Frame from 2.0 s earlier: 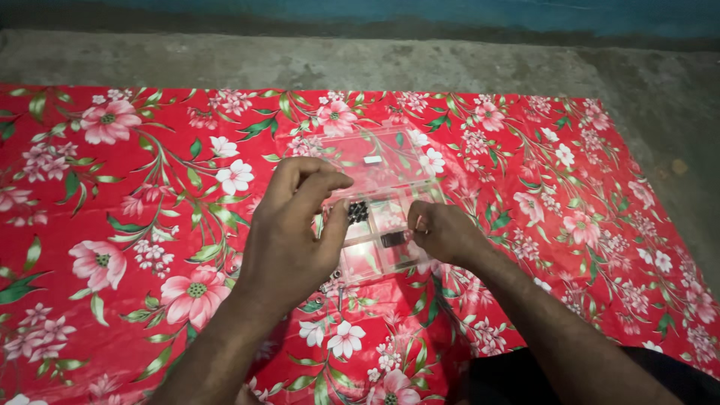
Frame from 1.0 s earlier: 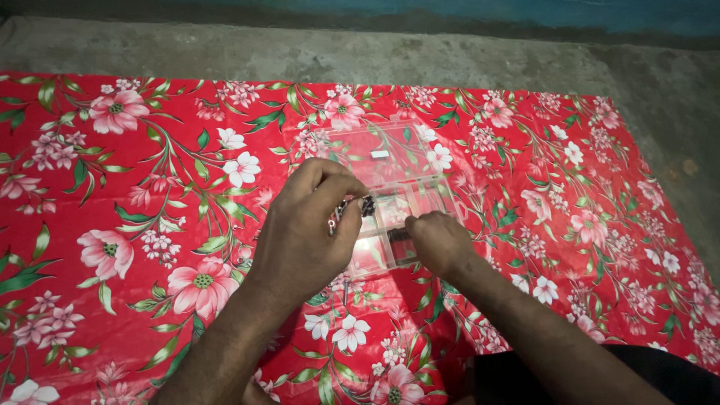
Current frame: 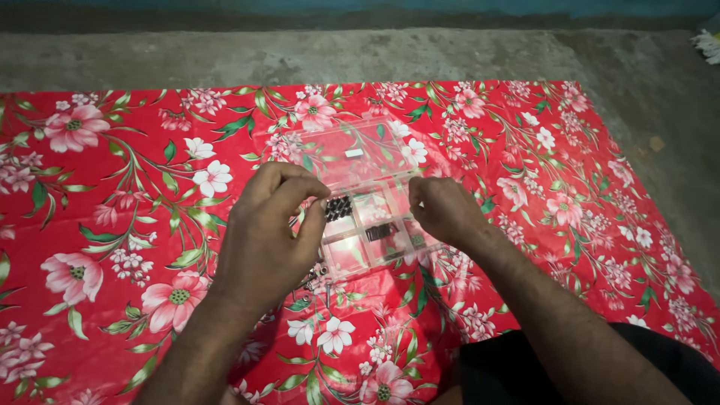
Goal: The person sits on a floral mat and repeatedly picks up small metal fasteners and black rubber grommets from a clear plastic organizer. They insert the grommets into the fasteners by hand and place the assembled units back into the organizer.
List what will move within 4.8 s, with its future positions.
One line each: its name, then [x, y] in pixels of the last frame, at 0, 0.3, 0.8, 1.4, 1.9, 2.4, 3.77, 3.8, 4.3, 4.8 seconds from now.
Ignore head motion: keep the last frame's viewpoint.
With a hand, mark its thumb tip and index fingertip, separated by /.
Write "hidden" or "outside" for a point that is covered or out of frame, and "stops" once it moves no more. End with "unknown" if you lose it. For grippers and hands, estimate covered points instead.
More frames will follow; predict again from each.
left hand: [318, 207]/[321, 192] [317, 206]/[320, 191] [319, 203]/[321, 193] [320, 205]/[322, 196] [313, 200]/[314, 187] [263, 184]/[260, 180] [276, 188]/[269, 180] [277, 186]/[269, 179] [285, 178]/[282, 174] [320, 213]/[324, 164]
right hand: [418, 205]/[420, 201] [400, 228]/[399, 224] [408, 227]/[397, 224] [404, 233]/[403, 229] [372, 240]/[369, 238] [313, 277]/[286, 249] [232, 254]/[231, 228] [234, 256]/[234, 232] [298, 237]/[285, 228] [349, 182]/[336, 177]

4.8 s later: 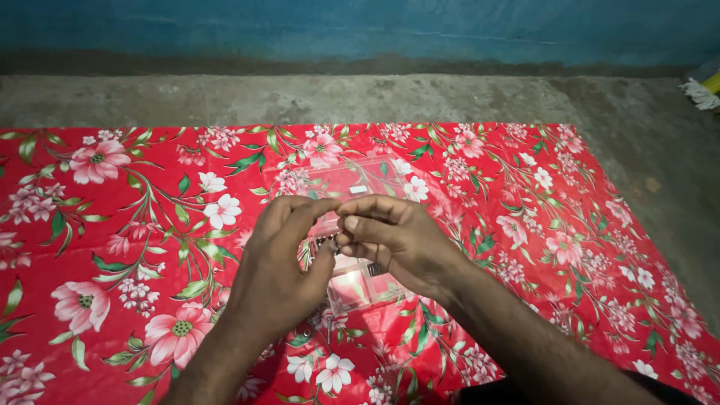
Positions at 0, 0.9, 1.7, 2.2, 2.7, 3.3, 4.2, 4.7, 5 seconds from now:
left hand: [327, 249]/[332, 202] [344, 246]/[335, 207] [342, 250]/[338, 217] [343, 250]/[337, 217] [341, 251]/[337, 218] [342, 251]/[338, 221] [328, 240]/[324, 227] stops
right hand: [354, 219]/[342, 213] [356, 218]/[352, 198] [352, 226]/[347, 199] [348, 228]/[340, 198] [349, 228]/[339, 198] [347, 230]/[338, 199] [349, 239]/[343, 223] [341, 242]/[338, 228] [348, 234]/[344, 217]

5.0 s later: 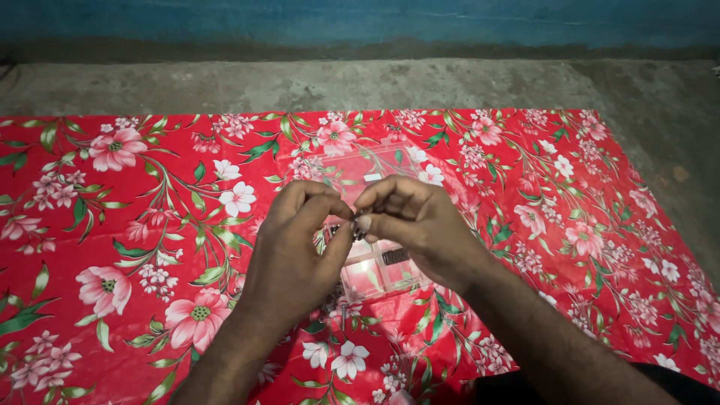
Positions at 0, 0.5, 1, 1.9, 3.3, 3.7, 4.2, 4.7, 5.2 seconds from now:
left hand: [345, 229]/[343, 214] [348, 227]/[347, 208] [347, 229]/[348, 190] [352, 238]/[350, 205] [357, 236]/[350, 209] [354, 238]/[350, 208] [355, 234]/[343, 212] stops
right hand: [365, 222]/[360, 205] [368, 221]/[359, 217] [365, 218]/[351, 220] [365, 215]/[362, 219] [365, 218]/[361, 224] [361, 218]/[357, 226] [371, 209]/[355, 213] [366, 207]/[356, 215] [366, 215]/[360, 221]

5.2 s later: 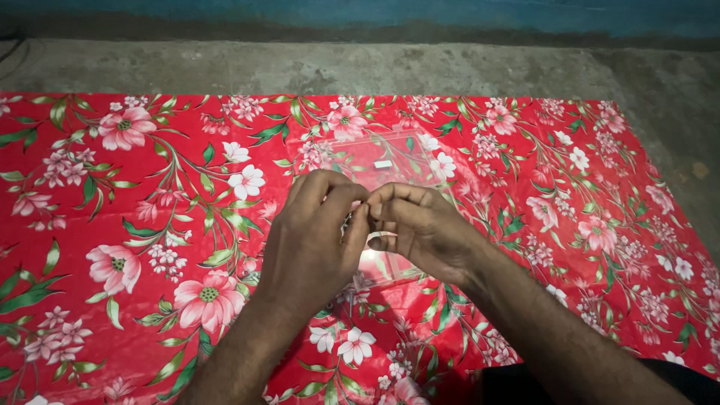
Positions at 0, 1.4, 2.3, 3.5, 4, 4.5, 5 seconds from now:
small dark metal bolt: [367, 210] [369, 210] [368, 204] [367, 210] [368, 212] [375, 205] [419, 235]
left hand: [362, 214]/[361, 196] [370, 226]/[366, 197] [361, 212]/[354, 194] stops
right hand: [381, 201]/[374, 207] [381, 205]/[374, 210] [379, 206]/[373, 198] [378, 214]/[369, 205] [376, 217]/[370, 209] [389, 207]/[383, 195] [426, 233]/[425, 232]

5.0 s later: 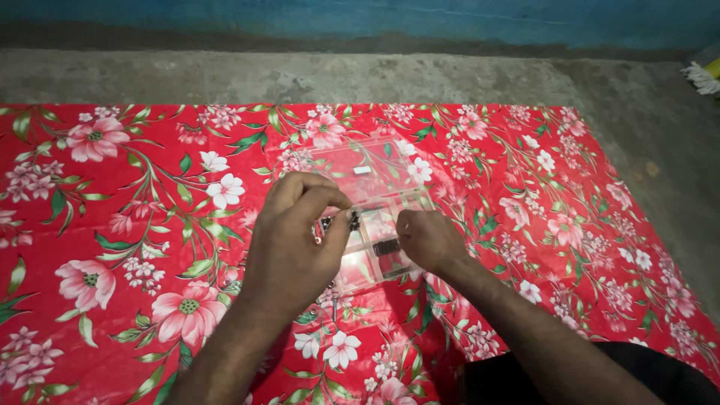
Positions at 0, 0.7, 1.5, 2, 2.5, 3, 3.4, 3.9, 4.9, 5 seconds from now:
left hand: [342, 216]/[342, 205] [342, 218]/[344, 207] [341, 217]/[343, 206] [340, 215]/[342, 204] [342, 218]/[342, 209] [338, 210]/[340, 198] [316, 200]/[316, 186] [296, 206]/[294, 196] [296, 209]/[296, 198] [298, 212]/[297, 197]
right hand: [405, 234]/[404, 232] [397, 248]/[398, 233] [410, 215]/[415, 211] [418, 240]/[403, 244] [418, 239]/[399, 237] [415, 237]/[406, 241] [359, 254]/[347, 252] [310, 288]/[303, 284] [260, 255]/[268, 243] [256, 258]/[258, 236]

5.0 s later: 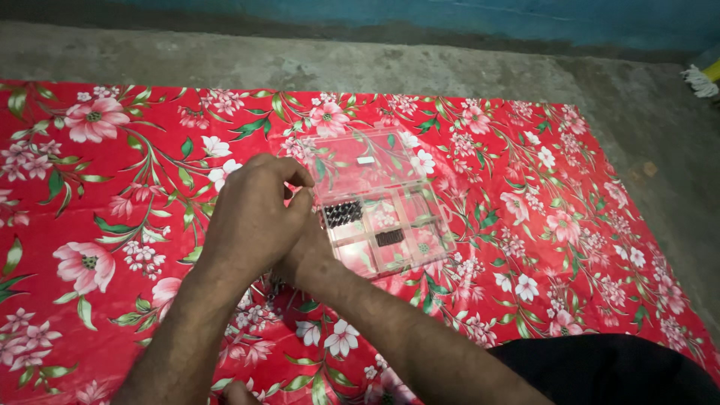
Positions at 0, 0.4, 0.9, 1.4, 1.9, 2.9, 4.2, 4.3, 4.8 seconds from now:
small dark metal bolt: hidden hidden [330, 199] [347, 197] stops
left hand: [304, 194]/[303, 181] [305, 190]/[304, 177] [310, 189]/[315, 173] [345, 213]/[344, 175] stops
right hand: [261, 244]/[263, 222] [276, 242]/[274, 228] [351, 198]/[337, 189] [354, 192]/[355, 160] [359, 187]/[355, 157] [358, 191]/[352, 157] [355, 192]/[347, 158] stops

